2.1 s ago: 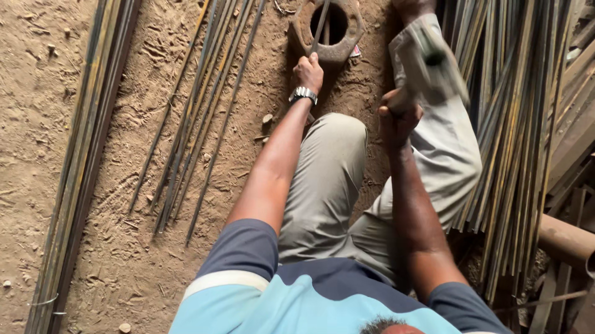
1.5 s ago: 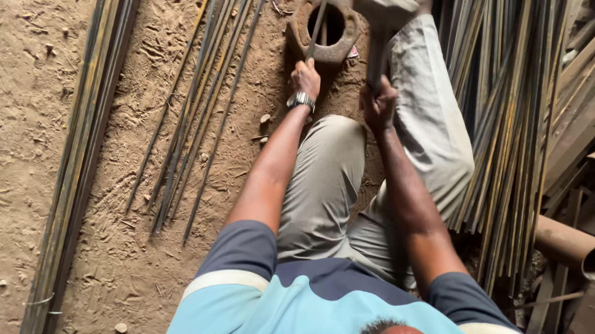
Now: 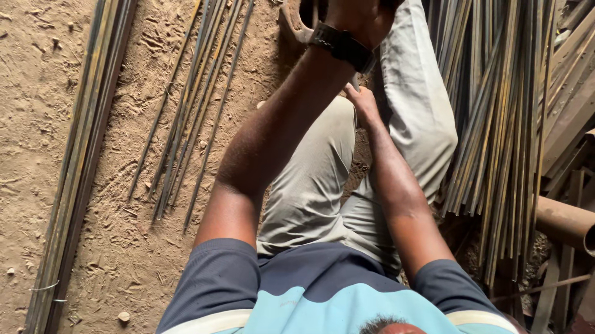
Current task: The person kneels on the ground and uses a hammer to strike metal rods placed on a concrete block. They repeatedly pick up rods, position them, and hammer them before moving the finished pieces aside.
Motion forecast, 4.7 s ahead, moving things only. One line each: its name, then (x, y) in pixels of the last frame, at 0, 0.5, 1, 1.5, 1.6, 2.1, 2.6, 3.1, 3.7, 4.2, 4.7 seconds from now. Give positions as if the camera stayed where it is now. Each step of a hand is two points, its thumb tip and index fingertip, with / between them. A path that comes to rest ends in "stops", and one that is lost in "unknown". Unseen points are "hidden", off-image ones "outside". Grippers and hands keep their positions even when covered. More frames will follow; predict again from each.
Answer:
hammer: (355, 81) (361, 78) (356, 82) (349, 45) (350, 47) (340, 46) (339, 45) (339, 37) (350, 32) (359, 61) (353, 52)
long thin metal rod: hidden hidden hidden (298, 56) (303, 53) (310, 22) (311, 22) (315, 20) (302, 51) (359, 17) (326, 30)
right hand: (344, 84)/(349, 96) (351, 89)/(358, 86) (347, 83)/(356, 90) (344, 82)/(354, 86) (344, 81)/(354, 88) (342, 82)/(350, 90) (343, 80)/(349, 88) (342, 67)/(351, 78) (350, 64)/(356, 86) (348, 62)/(353, 80) (348, 68)/(346, 76)

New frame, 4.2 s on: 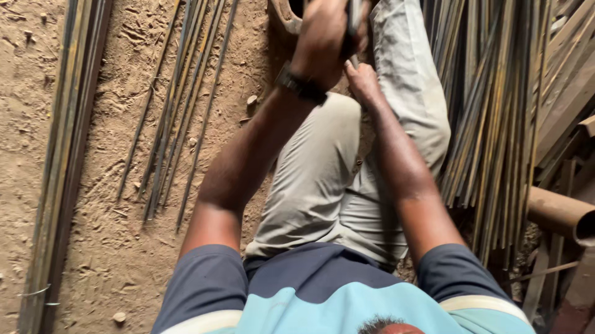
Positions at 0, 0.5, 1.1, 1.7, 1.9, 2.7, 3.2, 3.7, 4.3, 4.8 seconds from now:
hammer: (354, 59) (349, 51) (341, 39) (328, 32) (350, 30) hidden hidden (339, 36) (367, 25) (362, 18)
long thin metal rod: (354, 19) (321, 30) (299, 37) (309, 29) (309, 19) outside (328, 22) (309, 43) (293, 64) (293, 76)
left hand: (349, 8)/(350, 18) outside (292, 73)/(297, 85) (307, 41)/(303, 59) (306, 38)/(304, 57) outside outside (308, 32)/(312, 50) (280, 131)/(285, 146) (272, 160)/(277, 172)
right hand: (343, 61)/(349, 79) (343, 68)/(342, 75) (341, 70)/(348, 87) (336, 68)/(345, 73) (350, 63)/(353, 73) (335, 73)/(341, 78) (336, 68)/(339, 80) (335, 63)/(342, 82) (352, 54)/(357, 58) (354, 43)/(355, 51)

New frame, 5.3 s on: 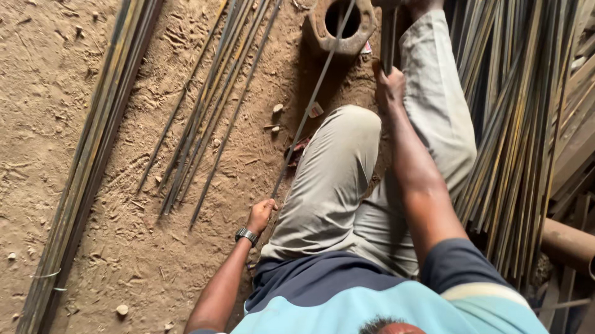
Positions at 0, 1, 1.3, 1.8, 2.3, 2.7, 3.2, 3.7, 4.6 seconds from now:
hammer: (389, 35) (368, 33) (376, 54) (421, 38) (378, 47) (381, 49) (383, 51) (386, 54) (376, 57)
long thin metal rod: (313, 100) (414, 123) (318, 113) (312, 105) (314, 106) (386, 142) (378, 158) (303, 109) (323, 127)
left hand: (272, 201)/(276, 210) (393, 95)/(424, 89) (327, 95)/(328, 106) (298, 140)/(303, 151) (304, 139)/(309, 147) (384, 58)/(409, 52) (380, 39)/(402, 41) (296, 123)/(302, 136) (329, 101)/(336, 111)
right hand: (374, 65)/(379, 81) (369, 79)/(380, 91) (370, 86)/(377, 96) (397, 72)/(401, 77) (378, 77)/(382, 87) (365, 87)/(375, 95) (361, 86)/(371, 94) (379, 74)/(384, 85) (369, 92)/(377, 99)

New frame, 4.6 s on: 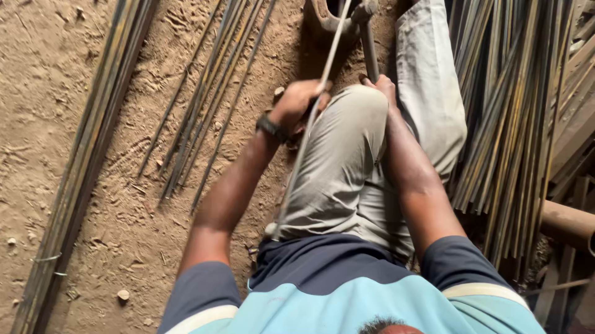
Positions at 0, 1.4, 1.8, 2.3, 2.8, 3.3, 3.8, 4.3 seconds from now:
hammer: (368, 42) (404, 32) (390, 20) (374, 43) (376, 41) (378, 39) (380, 37) (365, 29)
long thin metal rod: (314, 111) (303, 105) (309, 95) (337, 122) (392, 139) (365, 136) (307, 83) (311, 94)
left hand: (319, 85)/(327, 95) (266, 212)/(268, 212) (269, 206)/(270, 208) (345, 82)/(356, 73) (378, 11)/(406, 11) (364, 30)/(388, 39) (281, 147)/(283, 154) (274, 194)/(276, 193)
right hand: (362, 79)/(371, 85) (384, 54)/(387, 59) (377, 54)/(377, 72) (366, 79)/(368, 88) (357, 58)/(360, 64) (352, 69)/(358, 77) (373, 63)/(379, 79) (372, 55)/(376, 64)

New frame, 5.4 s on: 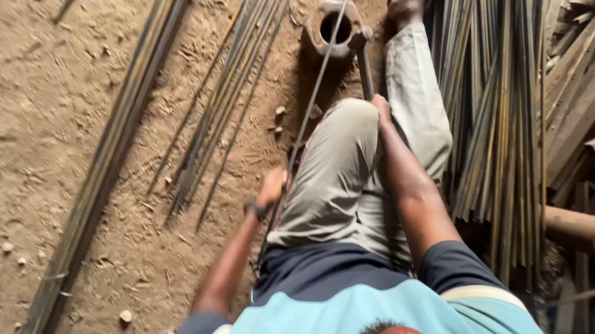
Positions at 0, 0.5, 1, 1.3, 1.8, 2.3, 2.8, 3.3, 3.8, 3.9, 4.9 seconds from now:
hammer: (363, 63) (359, 64) (355, 65) (358, 63) (385, 46) (396, 34) (376, 53) (360, 61) hidden hidden (359, 63)
long thin metal rod: (305, 125) (361, 123) (327, 128) (285, 121) (298, 115) (306, 121) (307, 128) (326, 107) (382, 103) (384, 102) (299, 105)
left hand: (285, 172)/(289, 178) (348, 37)/(369, 34) (327, 65)/(342, 66) (278, 135)/(286, 139) (268, 213)/(273, 220) (263, 235)/(265, 243) (265, 241)/(266, 247) (330, 78)/(336, 90) (365, 13)/(388, 10) (367, 13)/(388, 11) (268, 184)/(270, 194)
right hand: (361, 96)/(369, 98) (365, 95)/(358, 99) (362, 98)/(354, 103) (356, 93)/(364, 99) (366, 71)/(374, 71) (381, 62)/(376, 70) (366, 84)/(370, 97) (363, 91)/(362, 94) (355, 89)/(357, 94) (356, 88)/(356, 93) (356, 93)/(367, 103)

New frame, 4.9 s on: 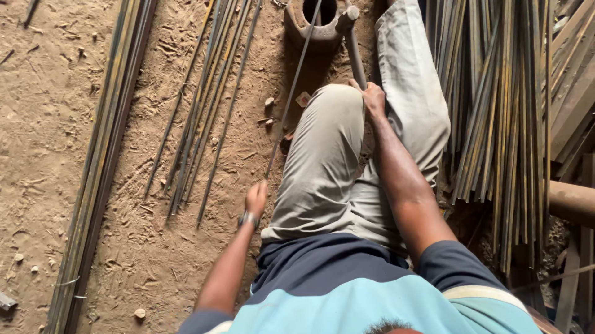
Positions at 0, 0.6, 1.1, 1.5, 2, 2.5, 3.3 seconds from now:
hammer: (353, 48) (348, 34) (359, 51) (349, 60) hidden hidden hidden
long thin metal rod: (291, 97) (294, 122) (290, 112) (304, 61) hidden hidden hidden
left hand: (263, 181)/(266, 190) (257, 244)/(260, 250) (282, 158)/(282, 158) (293, 106)/(301, 112) outside outside outside
right hand: (351, 81)/(363, 91) (352, 55)/(356, 65) (353, 91)/(358, 93) (351, 93)/(347, 93) (346, 98)/(343, 98) stops

